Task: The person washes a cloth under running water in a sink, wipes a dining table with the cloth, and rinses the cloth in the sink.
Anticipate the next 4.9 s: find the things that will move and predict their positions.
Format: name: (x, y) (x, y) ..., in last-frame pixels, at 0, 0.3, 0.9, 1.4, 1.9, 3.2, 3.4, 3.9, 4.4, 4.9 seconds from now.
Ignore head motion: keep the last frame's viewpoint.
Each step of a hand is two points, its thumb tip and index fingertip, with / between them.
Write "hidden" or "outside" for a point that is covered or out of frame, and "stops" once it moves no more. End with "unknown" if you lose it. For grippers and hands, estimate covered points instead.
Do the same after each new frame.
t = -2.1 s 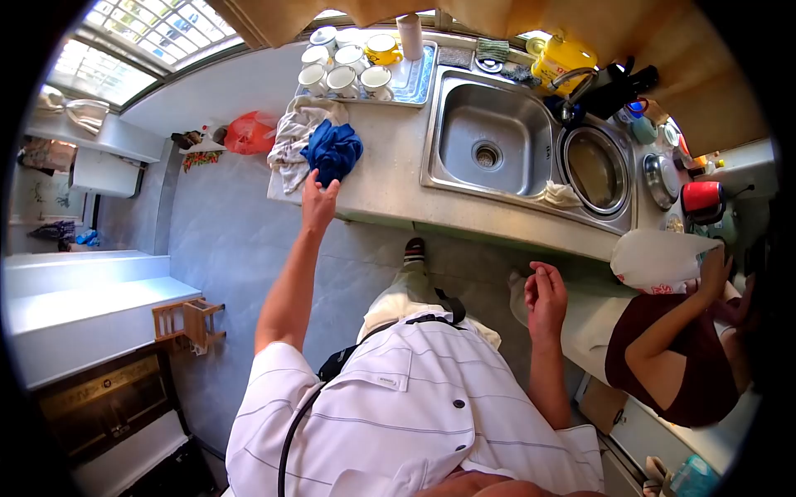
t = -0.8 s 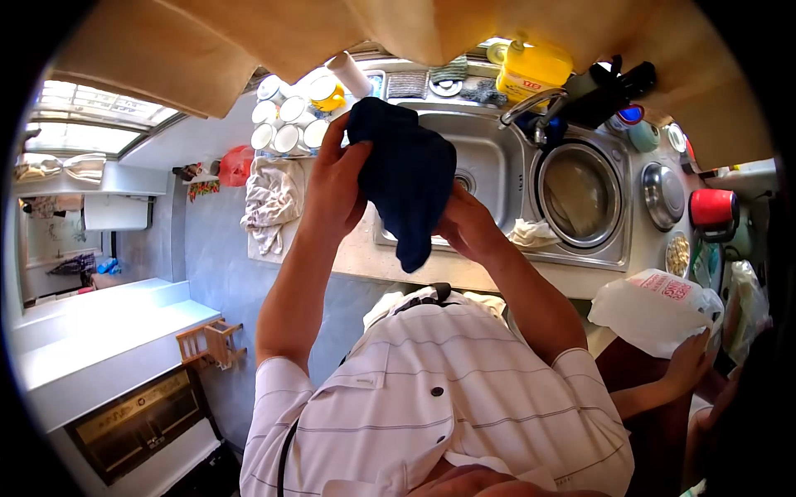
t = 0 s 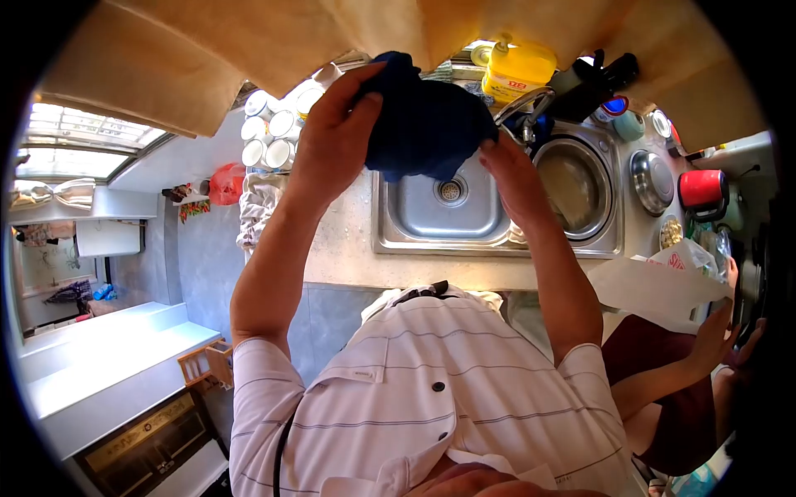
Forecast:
blue cleaning cloth: (425, 124) (417, 139) (409, 160) (407, 167) (430, 162) (470, 158) (465, 161) (464, 160) (448, 162) (461, 169)
left hand: (375, 94)/(385, 68) (368, 78)/(385, 54) (397, 99)/(410, 84) (440, 113)/(449, 103) (465, 123)/(471, 114) (500, 127)/(502, 124) (491, 128)/(489, 128) (477, 115)/(486, 120) (461, 106)/(488, 117) (497, 136)/(499, 133)
right hand: (483, 142)/(468, 127) (501, 135)/(489, 115) (487, 171)/(480, 158) (531, 136)/(541, 130) (527, 139)/(526, 135) (522, 138)/(523, 141) (520, 140)/(522, 142) (509, 144)/(513, 133) (485, 148)/(465, 145) (481, 155)/(477, 148)

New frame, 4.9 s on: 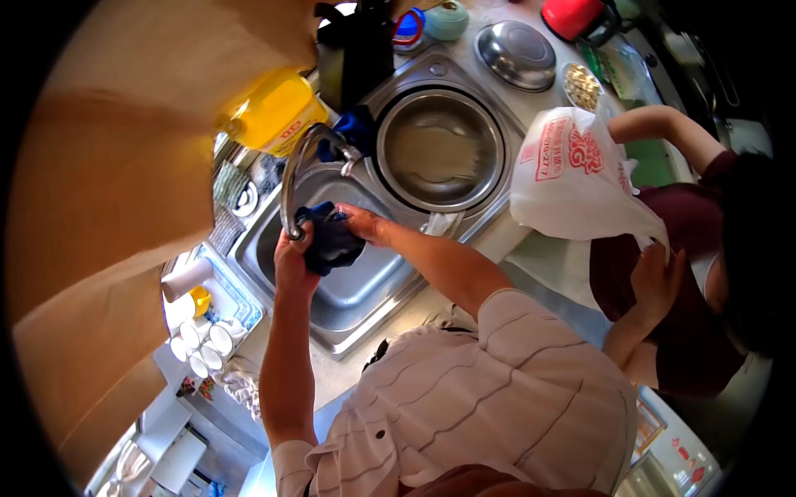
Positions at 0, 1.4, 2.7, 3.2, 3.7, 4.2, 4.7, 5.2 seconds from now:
blue cleaning cloth: (328, 237) (319, 265) (320, 233) (308, 241) (328, 263) (331, 260) (324, 232) (323, 236)
left hand: (311, 224)/(313, 212) (295, 234)/(306, 223) (293, 223)/(291, 211) (268, 235)/(281, 222) (303, 229)/(314, 220) (304, 238)/(317, 231) (301, 220)/(299, 213) (303, 231)/(297, 214)
right hand: (325, 229)/(318, 220) (284, 267)/(289, 262) (331, 215)/(321, 219) (322, 218)/(314, 216) (298, 258)/(297, 253) (311, 230)/(305, 226) (335, 215)/(329, 207) (340, 243)/(318, 210)

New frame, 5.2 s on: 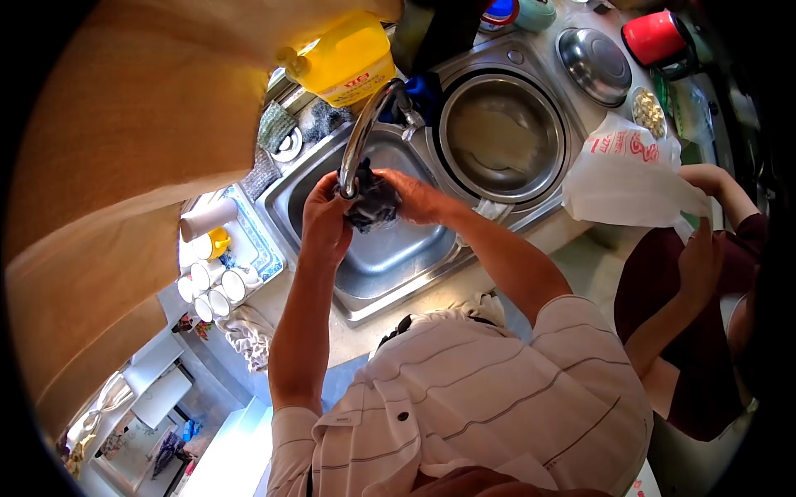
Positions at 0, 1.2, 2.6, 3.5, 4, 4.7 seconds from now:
blue cleaning cloth: (371, 199) (361, 190) (369, 226) (394, 231) (391, 226) (335, 292)
left hand: (353, 190)/(349, 171) (338, 178)/(360, 167) (376, 225)/(386, 227) (410, 247)/(405, 246) (410, 249)/(396, 238) (363, 313)/(340, 287)
right hand: (386, 209)/(369, 171) (377, 204)/(364, 154) (349, 198)/(345, 202) (378, 211)/(378, 220) (377, 193)/(376, 196) (409, 134)/(401, 130)

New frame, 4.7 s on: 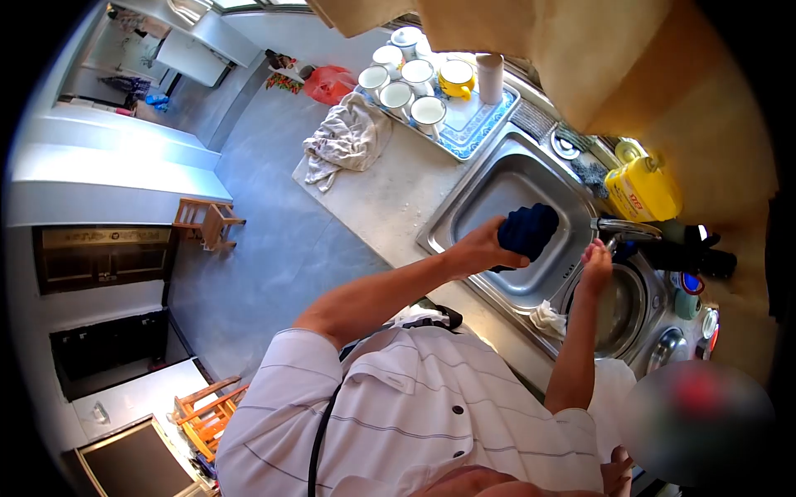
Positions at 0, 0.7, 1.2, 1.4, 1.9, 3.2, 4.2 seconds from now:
blue cleaning cloth: (527, 232) (561, 214) (562, 210) (560, 207) (522, 212) (210, 395) (155, 378)
chrome faucet handle: (609, 246) (592, 245) (592, 245) (592, 245) hidden hidden hidden
left hand: (527, 264)/(522, 234) (555, 247)/(546, 216) (557, 236)/(547, 213) (550, 234)/(539, 209) (496, 250)/(492, 205) (212, 415)/(204, 403) (170, 397)/(161, 392)
right hand: (604, 248)/(600, 240) (556, 231)/(539, 212) (557, 232)/(547, 216) (561, 231)/(551, 217) (538, 233)/(545, 212) (190, 353)/(183, 353) (150, 373)/(153, 372)

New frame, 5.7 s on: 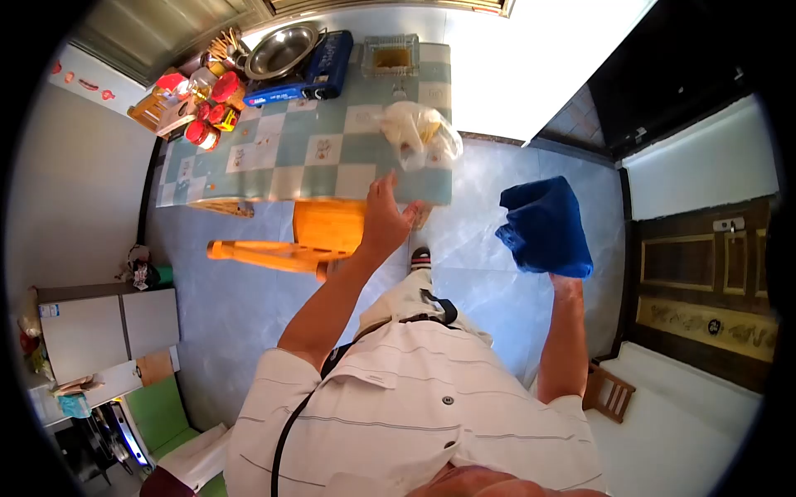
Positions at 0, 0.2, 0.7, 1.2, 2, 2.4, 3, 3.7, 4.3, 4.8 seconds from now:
blue cleaning cloth: (545, 227) (539, 163) (523, 96) (455, 89) (424, 95) (421, 98) (424, 95) (422, 97) (400, 111) (360, 96)
clear plastic bag of food: (418, 132) (418, 132) (414, 122) (406, 124) (395, 134) (396, 136) (399, 139) (384, 160) (381, 163) (367, 172)
left hand: (418, 207)/(395, 177) (435, 174)/(409, 147) (467, 144)/(443, 134) (430, 146)/(426, 145) (396, 175)/(398, 168) (394, 176)/(393, 165) (387, 170)/(385, 160) (370, 173)/(368, 168) (376, 185)/(374, 179) (370, 194)/(366, 186)
right hand: (524, 221)/(533, 205) (518, 164)/(526, 151) (506, 100)/(505, 85) (438, 89)/(439, 79) (398, 97)/(401, 92) (394, 100)/(395, 89) (405, 107)/(402, 104) (422, 82)/(417, 80) (398, 120)/(393, 105) (356, 105)/(352, 93)

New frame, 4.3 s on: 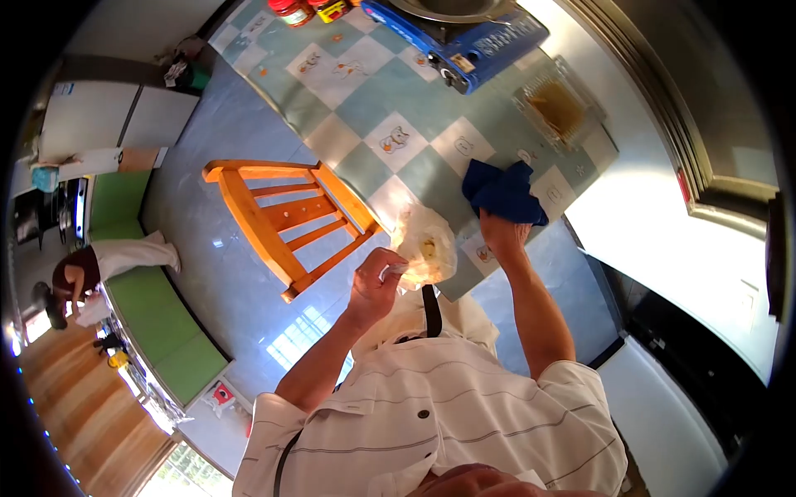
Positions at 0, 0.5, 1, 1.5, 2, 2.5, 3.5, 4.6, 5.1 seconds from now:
blue cleaning cloth: (504, 193) (486, 122) (484, 201) (429, 192) (332, 129) (271, 65) (234, 27) (237, 25) (268, 59)
clear plastic bag of food: (424, 246) (399, 252) (373, 256) (187, 281) (135, 242) (131, 158) (154, 63) (163, 40) (168, 39)
left hand: (398, 268)/(399, 264) (382, 276)/(383, 271) (356, 287)/(354, 280) (176, 312)/(156, 297) (129, 259)/(124, 258) (120, 171)/(119, 171) (141, 71)/(141, 70) (152, 44)/(151, 42) (157, 41)/(156, 40)
right hand: (491, 199)/(504, 179) (473, 126)/(482, 110) (469, 208)/(472, 196) (411, 192)/(416, 186) (314, 125)/(338, 114) (257, 66)/(269, 58) (221, 33)/(234, 20) (227, 27)/(239, 18) (274, 50)/(284, 60)

